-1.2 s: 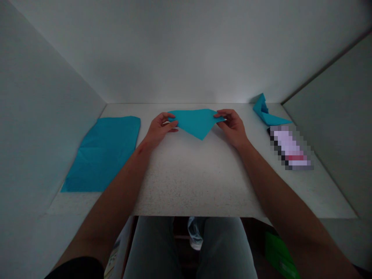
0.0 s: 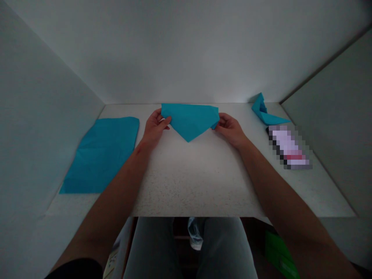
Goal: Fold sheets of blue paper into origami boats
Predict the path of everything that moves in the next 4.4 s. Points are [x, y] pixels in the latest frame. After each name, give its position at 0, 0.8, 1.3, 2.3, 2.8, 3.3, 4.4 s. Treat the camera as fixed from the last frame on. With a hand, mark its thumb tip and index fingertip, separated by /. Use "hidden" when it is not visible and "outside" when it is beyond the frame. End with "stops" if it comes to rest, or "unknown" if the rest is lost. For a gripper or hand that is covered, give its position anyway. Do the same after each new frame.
blue paper folded into a boat: [189, 121] [189, 125] [196, 127] [196, 114] stops
left hand: [172, 118]/[167, 111] [174, 119]/[169, 115] [176, 121]/[174, 119] [178, 121]/[172, 118] [181, 125]/[176, 121] stops
right hand: [211, 128]/[212, 117] [208, 133]/[207, 127] [216, 119]/[215, 117] [216, 117]/[217, 114] [211, 122]/[213, 116] stops

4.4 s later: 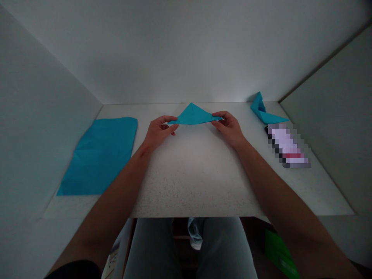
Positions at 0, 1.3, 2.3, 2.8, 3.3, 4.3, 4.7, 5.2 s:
blue paper folded into a boat: [193, 115] [185, 121] [194, 125] [191, 127] [192, 129] [199, 135] [196, 136] [196, 137]
left hand: [179, 126]/[177, 121] [193, 139]/[187, 129] [184, 137]/[185, 127] [182, 126]/[178, 124] [188, 135]/[186, 122] [196, 142]/[199, 129] [195, 146]/[198, 127] [196, 144]/[194, 131]
right hand: [209, 122]/[212, 117] [200, 132]/[194, 122] [207, 129]/[202, 125] [205, 126]/[205, 121] [199, 135]/[198, 122] [194, 140]/[194, 122] [193, 141]/[189, 119] [193, 139]/[189, 119]

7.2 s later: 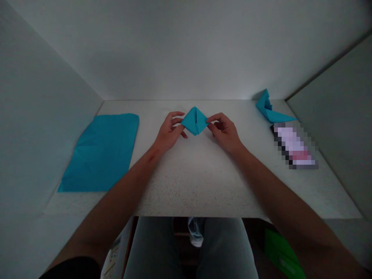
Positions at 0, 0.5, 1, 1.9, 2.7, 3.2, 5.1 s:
blue paper folded into a boat: [195, 122] [195, 124] [194, 129] [196, 115] [196, 122] [196, 118] [256, 111]
left hand: [187, 125]/[184, 116] [193, 133]/[192, 124] [193, 129]/[191, 128] [171, 110]/[170, 115] [179, 113]/[179, 124] [170, 107]/[172, 120] [190, 126]/[192, 128]
right hand: [206, 125]/[207, 123] [208, 127]/[206, 127] [203, 130]/[204, 123] [221, 113]/[224, 116] [210, 122]/[206, 137] [235, 107]/[220, 107] [122, 148]/[144, 147]

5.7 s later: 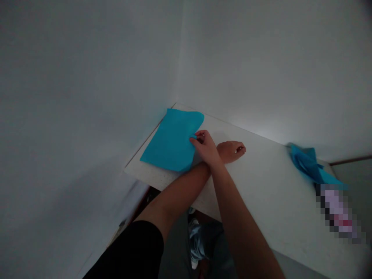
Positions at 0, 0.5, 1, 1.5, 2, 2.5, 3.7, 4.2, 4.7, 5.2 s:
blue paper sheet: [174, 140] [260, 150] [255, 157] [264, 171] [258, 164] [253, 164] [254, 173] [254, 171] [255, 172] [250, 169]
right hand: [190, 138]/[195, 135] [280, 156]/[277, 149] [279, 163]/[272, 155] [288, 168]/[281, 164] [279, 162]/[274, 155] [258, 167]/[253, 158] [256, 173]/[250, 168] [257, 177]/[250, 166] [263, 173]/[257, 163] [251, 173]/[255, 161]

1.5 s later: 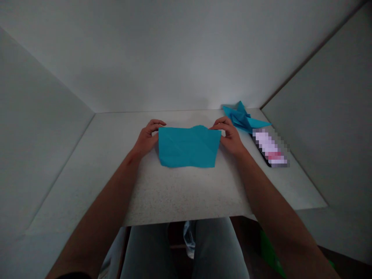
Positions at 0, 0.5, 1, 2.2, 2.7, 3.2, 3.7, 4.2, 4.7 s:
left hand: [167, 132]/[164, 133] [159, 125]/[161, 122] [180, 144]/[178, 130] [185, 155]/[185, 148] [186, 168]/[190, 147] [177, 149]/[181, 144] [182, 153]/[175, 140] [177, 144]/[170, 139] [173, 145]/[176, 145]
right hand: [211, 133]/[209, 132] [208, 130]/[205, 125] [199, 142]/[194, 135] [193, 150]/[190, 147] [194, 154]/[191, 146] [199, 147]/[194, 139] [193, 151]/[196, 137] [197, 145]/[200, 141] [207, 139]/[202, 138]

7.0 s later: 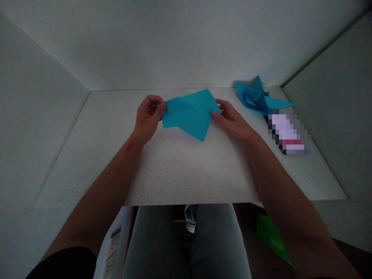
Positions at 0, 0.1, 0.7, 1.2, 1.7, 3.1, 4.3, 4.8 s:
blue paper sheet: [192, 113] [193, 116] [197, 115] [199, 113] [197, 113] [193, 122] [192, 108] [193, 108]
left hand: [165, 104]/[163, 104] [166, 104]/[163, 105] [174, 116]/[165, 110] [175, 120]/[177, 111] [176, 117]/[172, 113] [166, 116]/[172, 113] [178, 119]/[172, 113] [176, 116]/[173, 112]
right hand: [213, 114]/[209, 103] [214, 112]/[209, 103] [218, 107]/[216, 105] [229, 98]/[216, 104] [226, 100]/[215, 104] [215, 113]/[213, 112] [210, 118]/[214, 109] [211, 114]/[215, 112]

